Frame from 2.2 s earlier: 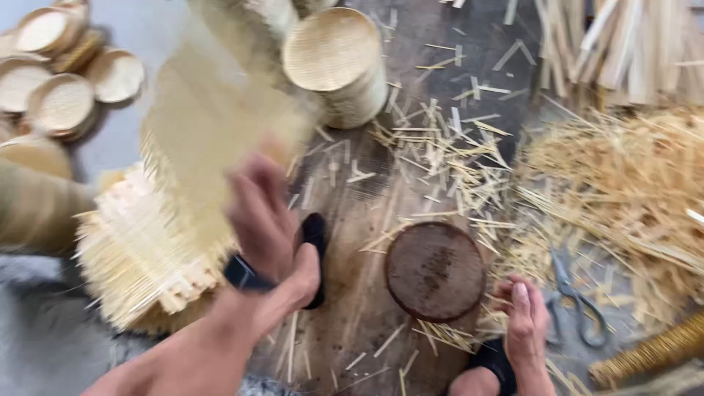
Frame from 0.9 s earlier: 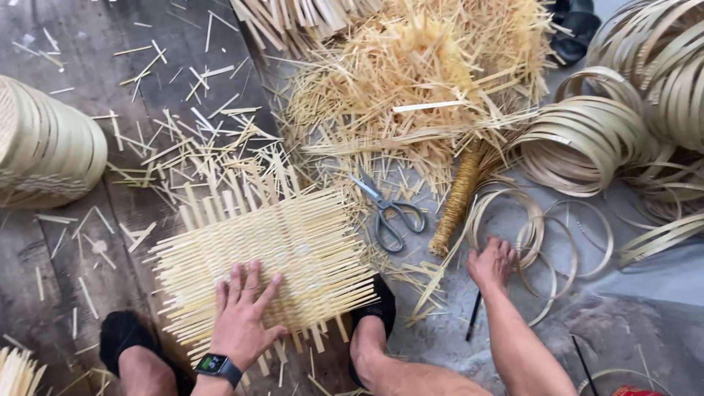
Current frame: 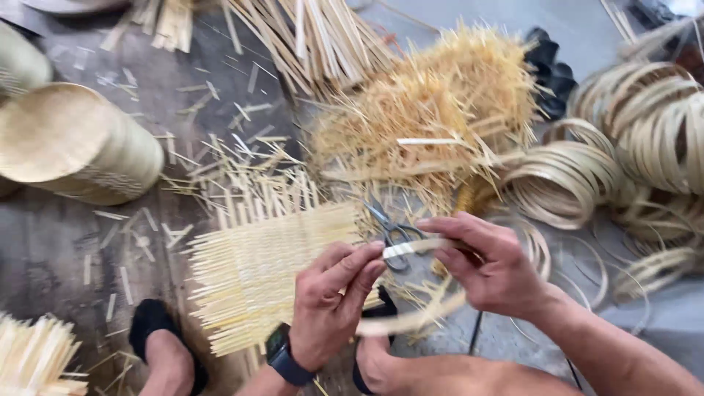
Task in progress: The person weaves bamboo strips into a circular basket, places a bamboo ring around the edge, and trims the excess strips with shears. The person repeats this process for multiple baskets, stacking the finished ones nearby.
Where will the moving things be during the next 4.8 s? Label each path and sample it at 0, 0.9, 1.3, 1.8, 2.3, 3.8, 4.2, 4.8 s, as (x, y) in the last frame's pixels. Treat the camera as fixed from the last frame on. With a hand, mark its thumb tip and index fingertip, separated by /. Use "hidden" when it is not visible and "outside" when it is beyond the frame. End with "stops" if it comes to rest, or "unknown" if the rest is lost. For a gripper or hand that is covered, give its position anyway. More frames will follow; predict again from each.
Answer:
woven bamboo mat shaped into a round basket: (275, 270) (275, 270) (275, 270) (275, 270) (275, 270) (277, 248) (278, 258) (281, 263)
thin bamboo ring: (409, 286) (298, 252) (290, 283) (292, 278) (290, 277) (300, 271) (298, 278) (295, 279)
left hand: (378, 269)/(377, 242) (214, 254)/(237, 257) (220, 250)/(226, 268) (244, 288)/(239, 286) (243, 288)/(240, 287) (279, 231)/(284, 227) (279, 228)/(283, 234) (279, 224)/(276, 238)
right hand: (439, 249)/(429, 233) (359, 202)/(341, 219) (334, 227)/(321, 239) (330, 256)/(333, 247) (332, 255)/(335, 247) (279, 305)/(269, 280) (294, 227)/(297, 230) (304, 223)/(313, 243)

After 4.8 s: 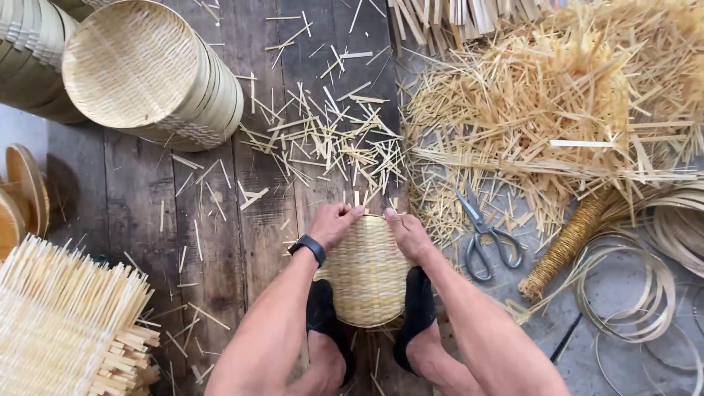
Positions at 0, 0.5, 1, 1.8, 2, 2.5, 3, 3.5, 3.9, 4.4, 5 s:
woven bamboo mat shaped into a round basket: (366, 270) (369, 279) (378, 268) (377, 257) (374, 261) (366, 269) (367, 265) (376, 271) (377, 274) stops
thin bamboo ring: (366, 273) (368, 277) (367, 249) (360, 256) (360, 260) (359, 264) (358, 260) (367, 270) (365, 273) (364, 278) (366, 278)
round dark wooden mold: hidden hidden (354, 242) (361, 254) (361, 257) (359, 263) (361, 259) (370, 269) stops
gray metal shears: (484, 234) (484, 234) (484, 234) (470, 272) (485, 280) (471, 262) (455, 256) (433, 254) (429, 250) (438, 251) (428, 246)
left hand: (362, 208)/(353, 220) (350, 223)/(347, 235) (353, 291)/(359, 280) (384, 277)/(372, 237) (387, 285)/(371, 237) (362, 297)/(359, 238) (362, 296)/(356, 239) (382, 292)/(362, 236) (371, 298)/(368, 240) (378, 302)/(370, 251) (388, 287)/(348, 249)
right hand: (389, 212)/(392, 233) (398, 215)/(399, 234) (504, 272)/(508, 272) (453, 290)/(461, 293) (450, 299)/(453, 295) (448, 278)/(457, 285) (441, 269)/(452, 274) (449, 266)/(456, 260) (447, 260)/(451, 249) (446, 264)/(457, 252) (437, 260)/(448, 245)

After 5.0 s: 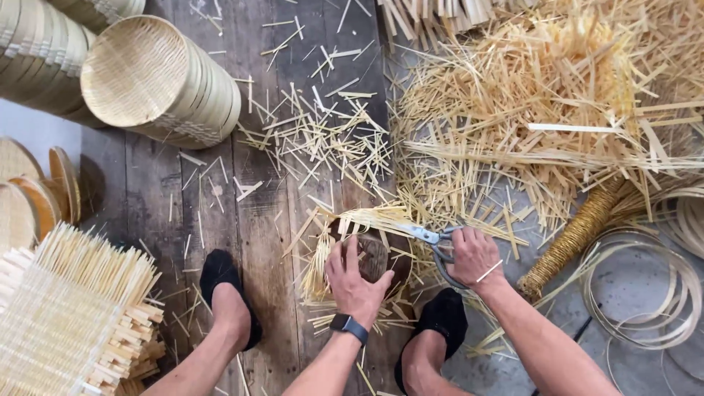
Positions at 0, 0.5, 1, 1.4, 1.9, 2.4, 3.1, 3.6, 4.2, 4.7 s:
gray metal shears: (435, 239) (440, 239) (431, 244) (430, 235) (423, 231) (434, 237) (426, 227) (421, 235) (439, 220) (522, 292)
fringed bamboo offcut strip: (368, 220) (368, 220) (395, 238) (425, 240) (444, 252) (469, 282) (460, 275) (461, 276) (465, 263) (481, 230)
left hand: (390, 277)/(349, 238) (375, 286)/(363, 234) (374, 293)/(373, 242) (395, 278)/(357, 233) (393, 278)/(344, 222) (382, 290)/(373, 236) (384, 294)/(381, 244) (382, 296)/(381, 243) (375, 298)/(386, 250) (383, 270)/(337, 243)
right hand: (446, 253)/(457, 238) (446, 259)/(464, 233) (448, 264)/(456, 242) (451, 249)/(455, 229) (452, 253)/(454, 235) (453, 248)/(463, 239) (457, 236)/(452, 226) (463, 243)/(458, 245) (470, 242)/(472, 239) (519, 308)/(530, 309)

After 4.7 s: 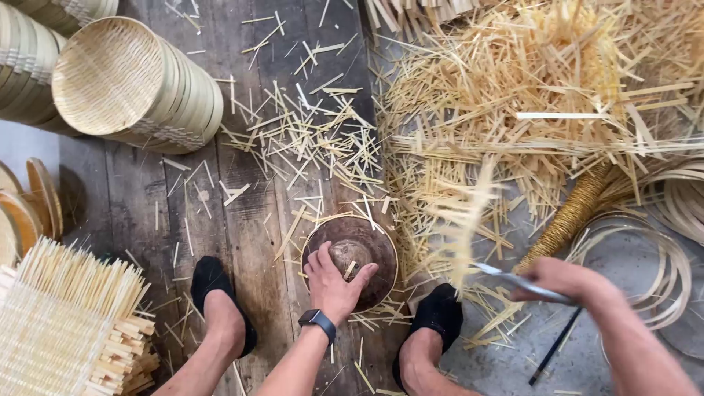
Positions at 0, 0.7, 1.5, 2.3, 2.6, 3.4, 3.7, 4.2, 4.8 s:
woven bamboo mat shaped into a round basket: (350, 262) (354, 259) (356, 262) (366, 274) (371, 273) (363, 280) (372, 260) (356, 264) (365, 239)
thin bamboo ring: (350, 262) (354, 259) (356, 262) (366, 274) (371, 273) (363, 280) (372, 260) (356, 264) (368, 250)
round dark wooden mold: (350, 262) (354, 259) (355, 264) (364, 276) (369, 276) (362, 280) (371, 259) (360, 263) (386, 258)
gray metal shears: (515, 282) (516, 222) (508, 267) (481, 219) stops
fringed bamboo offcut strip: (468, 225) (426, 241) (426, 241) (529, 116) (521, 140) stops
left hand: (374, 267)/(326, 242) (375, 271)/(329, 241) (325, 229)/(313, 222) (380, 226)/(375, 224) (386, 224)/(381, 224) (327, 252)/(322, 252) (339, 284)/(344, 279) (325, 275)/(327, 269) (334, 258)/(343, 245)
right hand: (512, 298)/(523, 298) (510, 244)/(525, 247) (497, 269)/(512, 264) (418, 263)/(422, 253) (408, 260)/(412, 260) (408, 271)/(408, 273) (406, 281)/(403, 283) (393, 277)/(420, 236) (394, 268)/(412, 240)

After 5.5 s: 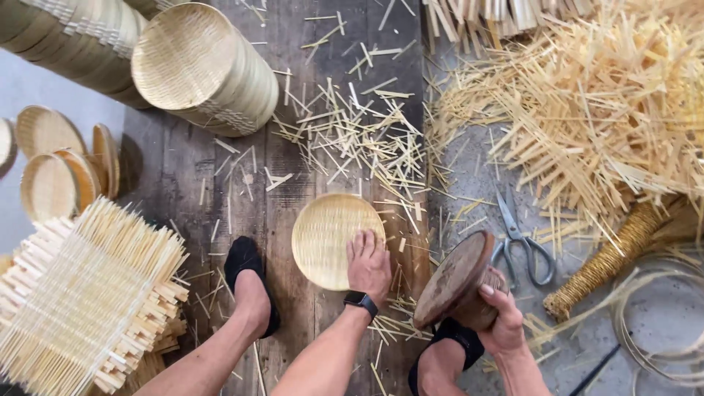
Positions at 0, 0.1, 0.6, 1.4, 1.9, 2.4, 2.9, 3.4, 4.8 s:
woven bamboo mat shaped into a round basket: (338, 241) (337, 208) (181, 50) (193, 57) stops
thin bamboo ring: (338, 241) (337, 208) (181, 50) (193, 57) stops
round dark wooden mold: (462, 286) (450, 286) (426, 292) (410, 256) (403, 250) (389, 232) (389, 232) (389, 232) hidden
square woven bamboo mat: (86, 297) (86, 297) (86, 297) (86, 297) (94, 309) (1, 240) (130, 268) (134, 271) (176, 237)
square woven bamboo mat: hidden hidden hidden hidden hidden (50, 329) hidden hidden (367, 248)
left hand: (387, 254)/(377, 236) (363, 244)/(362, 229) (195, 107)/(204, 91) (242, 232)/(240, 207) (145, 352)/(158, 323) outside (177, 308)/(181, 276) (196, 302)/(204, 281) (377, 303)/(381, 247)
right hand: (488, 290)/(475, 269) (476, 290)/(459, 273) (449, 297)/(446, 271) (467, 259)/(445, 252) (438, 260)/(432, 250) (437, 264)/(433, 265) (439, 287)/(435, 286) (437, 291)/(434, 289) (442, 266)/(434, 259)

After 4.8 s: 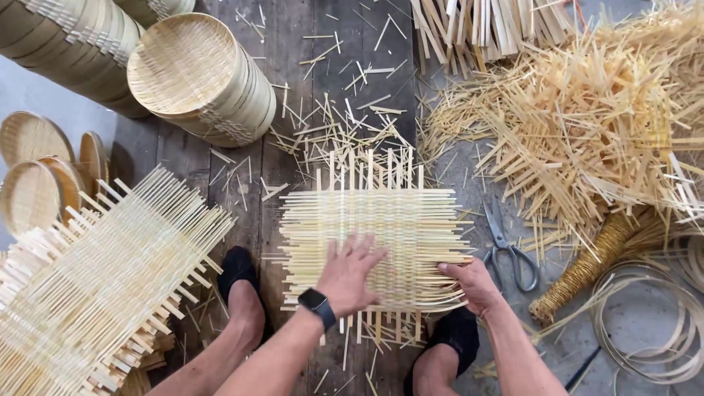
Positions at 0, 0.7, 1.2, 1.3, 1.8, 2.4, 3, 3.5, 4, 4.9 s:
square woven bamboo mat: (372, 247) (381, 240) (381, 244) (382, 244) (379, 268) stops
thin bamboo ring: hidden (665, 325) outside outside (498, 317) outside (421, 288) (412, 334) (401, 274) (377, 245)
left hand: (381, 302)/(384, 247) (379, 300)/(399, 254) (378, 302)/(401, 255) (380, 304)/(403, 254) (407, 238)/(434, 249) (387, 254)/(392, 322) (324, 239)/(340, 256) (360, 241)/(344, 264) (330, 229)/(346, 238) (329, 235)/(327, 229)
right hand: (440, 267)/(432, 260) (600, 304)/(619, 301) (628, 363)/(630, 352) (655, 373)/(655, 363) (619, 302)/(616, 270) (414, 329)/(412, 319) (547, 255)/(501, 251) (495, 260)/(509, 298) (484, 249)/(477, 265) (427, 235)/(432, 227)

